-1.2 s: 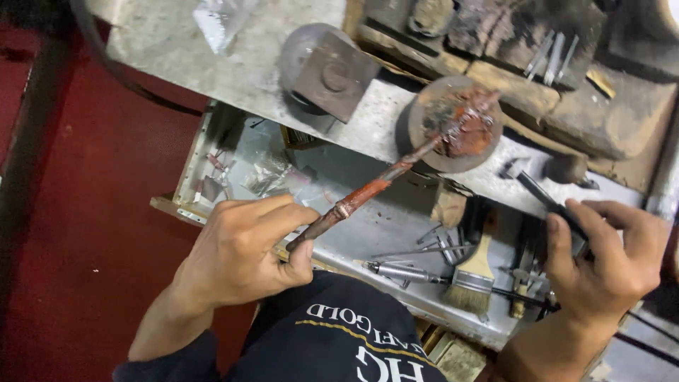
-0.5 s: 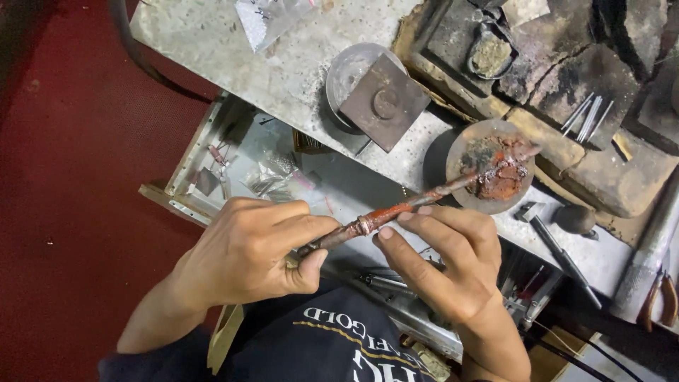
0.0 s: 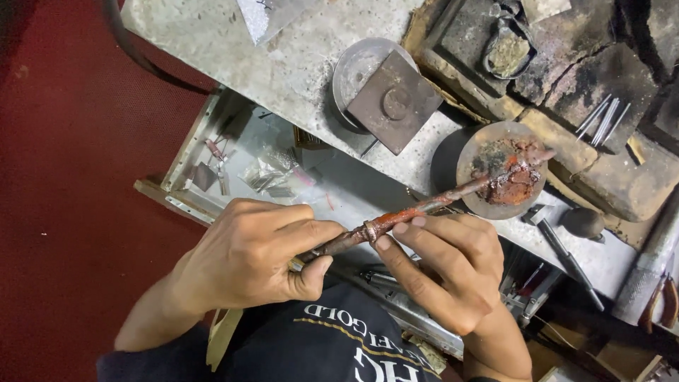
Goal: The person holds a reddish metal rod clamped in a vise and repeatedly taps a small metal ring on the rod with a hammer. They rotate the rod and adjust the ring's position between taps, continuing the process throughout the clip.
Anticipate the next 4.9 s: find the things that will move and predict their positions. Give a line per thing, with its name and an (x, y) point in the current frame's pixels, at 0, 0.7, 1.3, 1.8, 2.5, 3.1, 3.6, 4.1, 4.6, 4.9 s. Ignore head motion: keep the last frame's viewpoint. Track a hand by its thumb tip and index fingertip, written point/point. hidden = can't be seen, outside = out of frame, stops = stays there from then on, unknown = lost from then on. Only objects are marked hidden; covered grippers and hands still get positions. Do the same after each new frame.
reddish metal rod with ring and round base: (430, 205) (436, 205) (436, 207) (437, 208) (478, 234) (480, 236) (481, 238) (503, 257) (487, 254) (487, 254)
left hand: (333, 252)/(339, 233) (333, 251)/(335, 236) (331, 255)/(330, 238) (332, 258)/(294, 260) (411, 345)/(360, 329) (421, 355)/(369, 335) (421, 356)/(367, 339) outside/(424, 353) (403, 204)/(422, 196) (437, 152)/(429, 175)
right hand: (388, 241)/(382, 242) (408, 235)/(414, 239) (407, 243)/(414, 241) (396, 249)/(405, 244) (429, 289)/(447, 285) (437, 296)/(453, 287) (436, 295)/(453, 290) (470, 311)/(488, 306) (588, 298)/(604, 297) (593, 243)/(616, 242)

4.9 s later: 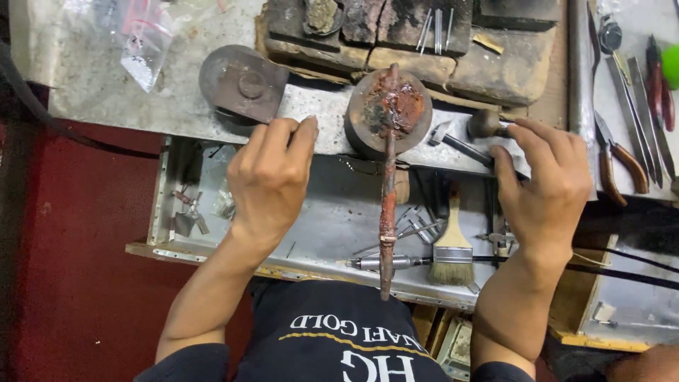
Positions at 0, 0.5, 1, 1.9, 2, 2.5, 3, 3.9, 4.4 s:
graver handle with round wooden knob: (489, 124) (465, 246) (369, 272) (362, 258) (361, 256) (358, 249) (355, 251) (361, 238) (359, 242)
dark steel graver bit: (266, 128) (266, 128) (266, 128) (266, 128) (266, 128) (266, 128) (266, 128) (257, 136) (281, 175)
left hand: (303, 112)/(307, 133) (366, 273)/(369, 232) (366, 273)/(386, 257) (372, 246)/(371, 236) (373, 247)/(373, 237) (366, 241)/(371, 226) (343, 233)/(351, 228) (262, 146)/(256, 145) (260, 226)/(257, 234)
right hand: (499, 140)/(511, 129) (460, 247)/(470, 244) (365, 273)/(339, 263) (361, 263)/(357, 266) (360, 251)/(359, 253) (363, 252)/(353, 251) (352, 246)/(345, 233) (358, 241)/(351, 233) (353, 240)/(347, 229)

